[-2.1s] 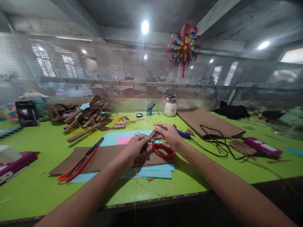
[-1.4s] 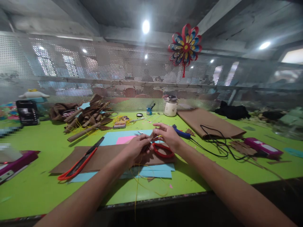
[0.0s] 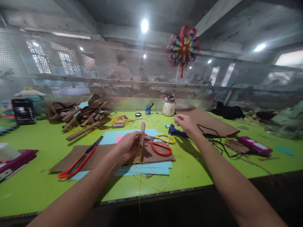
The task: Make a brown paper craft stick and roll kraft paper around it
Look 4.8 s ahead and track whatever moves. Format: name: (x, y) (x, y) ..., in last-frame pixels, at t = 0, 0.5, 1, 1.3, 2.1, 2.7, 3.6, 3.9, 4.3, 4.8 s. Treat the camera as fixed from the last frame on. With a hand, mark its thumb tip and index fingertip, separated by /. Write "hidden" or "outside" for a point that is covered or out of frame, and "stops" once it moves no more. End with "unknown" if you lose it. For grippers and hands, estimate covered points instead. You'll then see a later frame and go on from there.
brown paper stick with yellow string: (142, 135) (131, 126) (129, 125) (135, 129) (139, 132) (137, 132) (139, 132) (142, 134) stops
blue hot glue gun: (176, 131) (176, 131) (176, 131) (176, 131) (174, 130) (172, 130) (165, 126) (163, 127) (166, 125) (164, 127)
left hand: (144, 133)/(148, 136) (131, 125)/(136, 126) (129, 123)/(133, 123) (135, 127)/(141, 128) (140, 131)/(146, 133) (137, 131)/(141, 132) (139, 131)/(143, 132) (141, 133)/(146, 134) stops
right hand: (173, 119)/(171, 119) (155, 131)/(154, 134) (136, 158)/(138, 164) (148, 142)/(149, 148) (160, 132)/(160, 134) (177, 135)/(176, 134) (169, 130)/(165, 138) (167, 131)/(165, 140) (170, 127)/(168, 139) (168, 131)/(166, 140)

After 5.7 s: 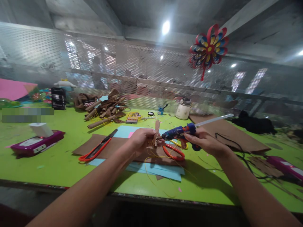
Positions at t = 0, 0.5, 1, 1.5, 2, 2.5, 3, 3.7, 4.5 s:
right hand: (184, 136)/(184, 147) (185, 136)/(184, 147) (183, 137)/(182, 148) (183, 138)/(182, 149) (183, 137)/(182, 147) (183, 139)/(182, 150) (184, 136)/(182, 147) (184, 137)/(183, 149) (181, 140)/(181, 152)

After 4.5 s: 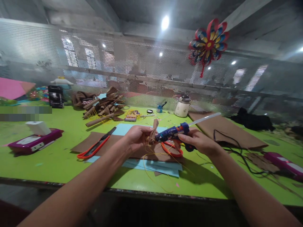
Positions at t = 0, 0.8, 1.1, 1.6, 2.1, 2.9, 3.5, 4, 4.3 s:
brown paper stick with yellow string: (153, 131) (153, 131) (152, 131) (152, 128) (152, 130) (149, 129) (145, 122) (151, 121) (151, 123)
blue hot glue gun: (174, 132) (174, 132) (176, 133) (184, 128) (184, 135) stops
left hand: (153, 131)/(156, 130) (153, 131)/(156, 131) (153, 130)/(157, 132) (151, 128)/(155, 130) (152, 130)/(155, 132) (150, 128)/(153, 130) (147, 122)/(149, 123) (155, 122)/(156, 123) (153, 123)/(156, 123)
right hand: (178, 137)/(178, 149) (178, 137)/(177, 148) (181, 138)/(178, 147) (183, 132)/(184, 129) (158, 139)/(156, 139) (155, 148)/(154, 153) (162, 131)/(163, 128) (155, 130)/(159, 121) (157, 132)/(159, 120)

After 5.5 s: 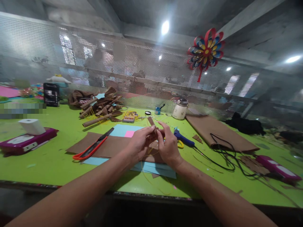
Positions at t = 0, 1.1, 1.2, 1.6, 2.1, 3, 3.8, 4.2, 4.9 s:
brown paper stick with yellow string: (154, 127) (154, 129) (155, 128) (154, 129) (154, 132) (160, 135) stops
left hand: (157, 128)/(158, 129) (156, 127)/(158, 129) (156, 129)/(158, 129) (159, 131)/(158, 131) (159, 130)/(158, 133) (162, 132)/(160, 138) (164, 135)/(160, 140) (160, 134)/(161, 138) (164, 136)/(161, 138)
right hand: (159, 132)/(158, 121) (159, 136)/(155, 126) (159, 135)/(156, 126) (162, 133)/(159, 126) (168, 125)/(166, 128) (162, 129)/(166, 137) (162, 131)/(164, 138) (166, 128)/(168, 135) (161, 131)/(163, 135)

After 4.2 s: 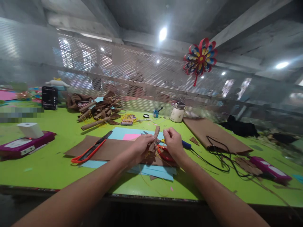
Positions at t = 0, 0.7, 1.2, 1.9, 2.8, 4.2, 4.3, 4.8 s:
brown paper stick with yellow string: (155, 138) (156, 139) (156, 139) (157, 139) (153, 135) (152, 131) stops
left hand: (158, 137)/(159, 141) (161, 138)/(159, 141) (158, 138)/(159, 141) (158, 138)/(159, 140) (157, 134)/(155, 138) (155, 130)/(155, 133) (154, 129)/(154, 133) (155, 130)/(152, 135)
right hand: (163, 130)/(166, 138) (159, 133)/(161, 138) (164, 129)/(166, 131) (173, 125)/(174, 128) (155, 140)/(157, 145) (156, 136)/(151, 135) (156, 138)/(155, 142) (155, 141)/(151, 142)

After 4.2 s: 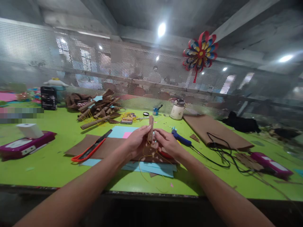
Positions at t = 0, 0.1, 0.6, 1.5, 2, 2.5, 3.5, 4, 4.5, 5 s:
right hand: (155, 133)/(150, 133) (155, 136)/(154, 140) (154, 139)/(151, 139) (154, 140)/(153, 142) (178, 119)/(178, 119) (163, 129)/(162, 127) (152, 130)/(155, 124) (151, 130)/(151, 121) (151, 132)/(152, 123) (155, 130)/(156, 123)

